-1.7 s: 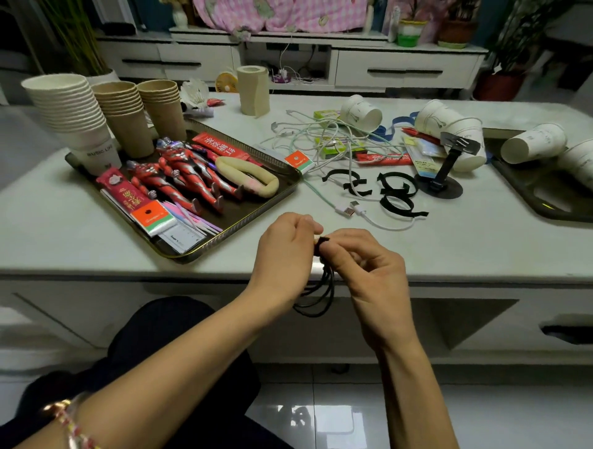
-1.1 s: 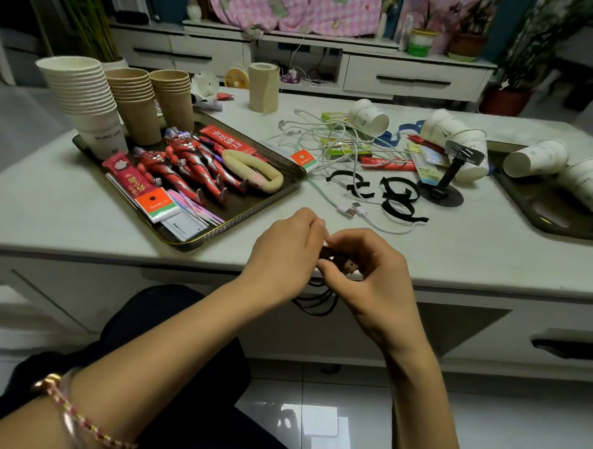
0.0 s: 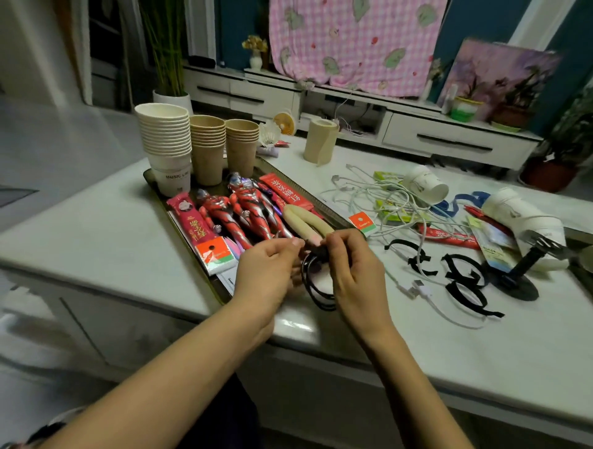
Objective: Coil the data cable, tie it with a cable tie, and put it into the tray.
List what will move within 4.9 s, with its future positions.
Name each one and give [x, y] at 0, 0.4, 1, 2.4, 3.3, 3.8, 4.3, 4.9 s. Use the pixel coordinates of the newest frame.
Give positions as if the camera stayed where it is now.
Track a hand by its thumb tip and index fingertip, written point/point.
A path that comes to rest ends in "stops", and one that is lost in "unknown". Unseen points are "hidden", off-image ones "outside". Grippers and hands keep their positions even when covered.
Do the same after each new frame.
black data cable: [318, 280] [303, 234] [321, 234] [321, 247] stops
pale pink data cable: [440, 310] [440, 310] [419, 246] [385, 278] [362, 268] [364, 235] [338, 237] [345, 217]
left hand: [299, 238]/[310, 239] [285, 230]/[302, 211] [314, 239]/[303, 252] [370, 239]/[392, 251] [343, 191]/[346, 202] [364, 231]/[389, 253] [314, 175]/[318, 177] [348, 211]/[373, 227]
right hand: [328, 234]/[321, 246] [315, 203]/[319, 209] [425, 218]/[417, 214] [413, 302]/[404, 304] [396, 287]/[379, 307] [383, 217]/[389, 227] [368, 266]/[361, 275] [362, 209]/[363, 217]

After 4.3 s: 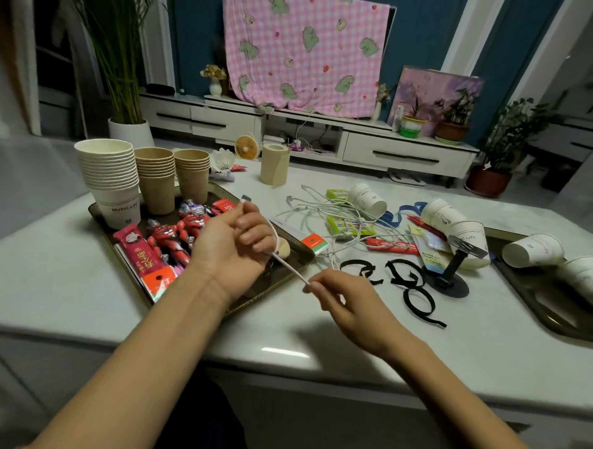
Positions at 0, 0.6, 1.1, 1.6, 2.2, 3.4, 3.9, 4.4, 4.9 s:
pale pink data cable: [281, 257] [286, 235] [276, 234] [226, 196] [235, 211] [248, 221] [255, 182] [271, 203] [279, 218]
left hand: [251, 202]/[250, 205] [288, 232]/[309, 245] [246, 188]/[248, 191] [199, 164]/[191, 168] [208, 173]/[200, 174] [232, 172]/[238, 172] [242, 152]/[251, 146] [254, 155]/[263, 166] [266, 172]/[274, 185]
right hand: [307, 282]/[304, 291] [296, 231]/[300, 237] [308, 267]/[311, 272] [372, 247]/[347, 227] [290, 261]/[284, 276] [255, 257]/[247, 280] [288, 223]/[282, 235] [321, 213]/[318, 212] [311, 237]/[341, 239]

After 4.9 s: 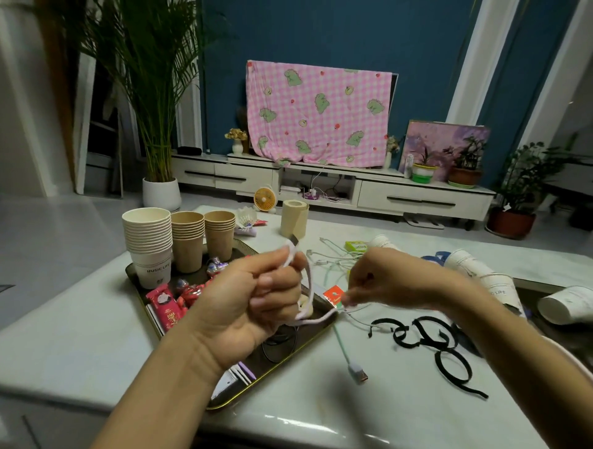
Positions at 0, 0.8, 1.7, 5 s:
pale pink data cable: [308, 294] [279, 297] [301, 303] hidden
left hand: [293, 247]/[301, 260] [262, 245]/[267, 250] [279, 258]/[286, 273] unknown
right hand: [334, 301]/[365, 303] [301, 332]/[319, 354] [297, 340]/[295, 338] unknown

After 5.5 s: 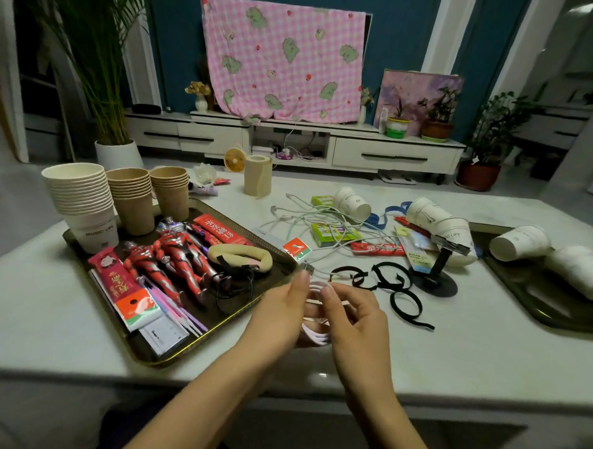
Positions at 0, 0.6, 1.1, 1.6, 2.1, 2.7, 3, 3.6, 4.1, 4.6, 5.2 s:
pale pink data cable: hidden hidden [316, 322] [317, 324] [318, 325] [319, 312] [314, 311] [304, 366] [321, 295] [307, 288] [308, 338]
black cable tie: [362, 280] [362, 280] [360, 279] [373, 289] [360, 282] [313, 280] [318, 272] [303, 274] [349, 258] [347, 244] [307, 299]
black cable tie: [346, 270] [346, 270] [346, 270] [359, 280] hidden hidden hidden hidden [340, 276] stops

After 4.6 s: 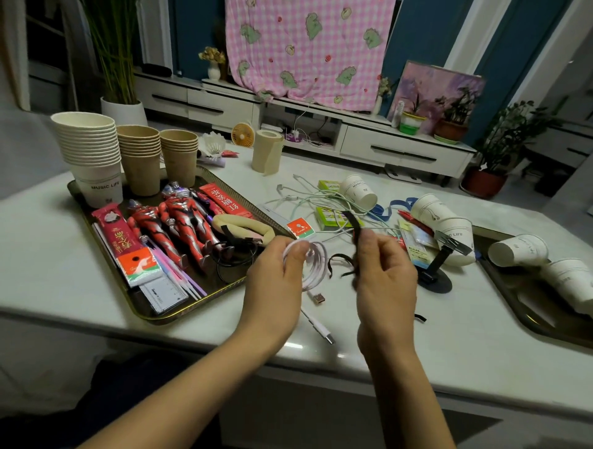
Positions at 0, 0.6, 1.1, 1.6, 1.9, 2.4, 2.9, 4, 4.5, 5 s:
pale pink data cable: [309, 265] [305, 312] [330, 305] [335, 315] [329, 312] [321, 334] [312, 305] [227, 240] [185, 235] [170, 250]
black cable tie: [353, 227] [307, 275] [325, 298] [332, 294] [322, 283] [315, 300] [314, 274] [224, 226] [205, 230] [183, 234]
left hand: [303, 234]/[312, 249] [303, 235]/[299, 281] [334, 253]/[342, 293] [336, 265]/[337, 296] [314, 255]/[318, 297] [308, 261]/[318, 303] [307, 247]/[320, 284] [225, 240]/[209, 207] [258, 242]/[259, 240] [256, 272]/[279, 253]
right hand: [364, 229]/[347, 243] [297, 281]/[301, 285] [322, 291]/[328, 286] [336, 282]/[323, 270] [327, 274]/[327, 264] [314, 304]/[309, 288] [316, 275]/[320, 266] [266, 217]/[259, 210] [325, 246]/[319, 238] [306, 270]/[307, 267]

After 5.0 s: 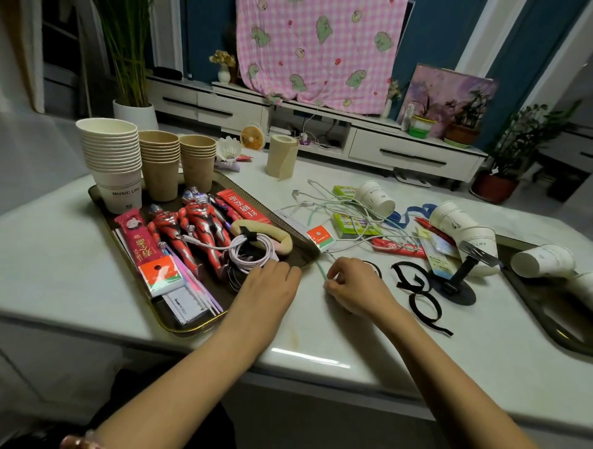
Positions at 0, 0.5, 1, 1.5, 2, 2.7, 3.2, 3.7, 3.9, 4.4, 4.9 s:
light green data cable: [323, 272] [330, 288] [330, 288] [330, 288] [310, 278] [306, 171] [268, 175] [310, 208] [323, 188] [305, 178] [267, 174]
dark tray with gold rim: [202, 250] [187, 257] [178, 256] stops
clear packet with orange and green label: [320, 236] [308, 245] [269, 234] [278, 266] [269, 273] stops
left hand: [279, 282]/[301, 262] [255, 282]/[266, 267] [261, 259]/[269, 244] [278, 280]/[271, 265] [307, 259]/[314, 282] [239, 153]/[272, 151] [277, 194]/[296, 209] [305, 205]/[316, 226] [312, 209]/[312, 233] [290, 171]/[296, 179] [223, 112]/[215, 132]
right hand: [326, 279]/[327, 276] [306, 238]/[317, 237] [271, 229]/[268, 220] [297, 236]/[288, 230] [308, 283]/[317, 299] [340, 237]/[331, 246] [300, 248]/[296, 245] [319, 199]/[314, 198] [356, 159]/[347, 160] [319, 180]/[321, 183] [322, 186]/[317, 192]

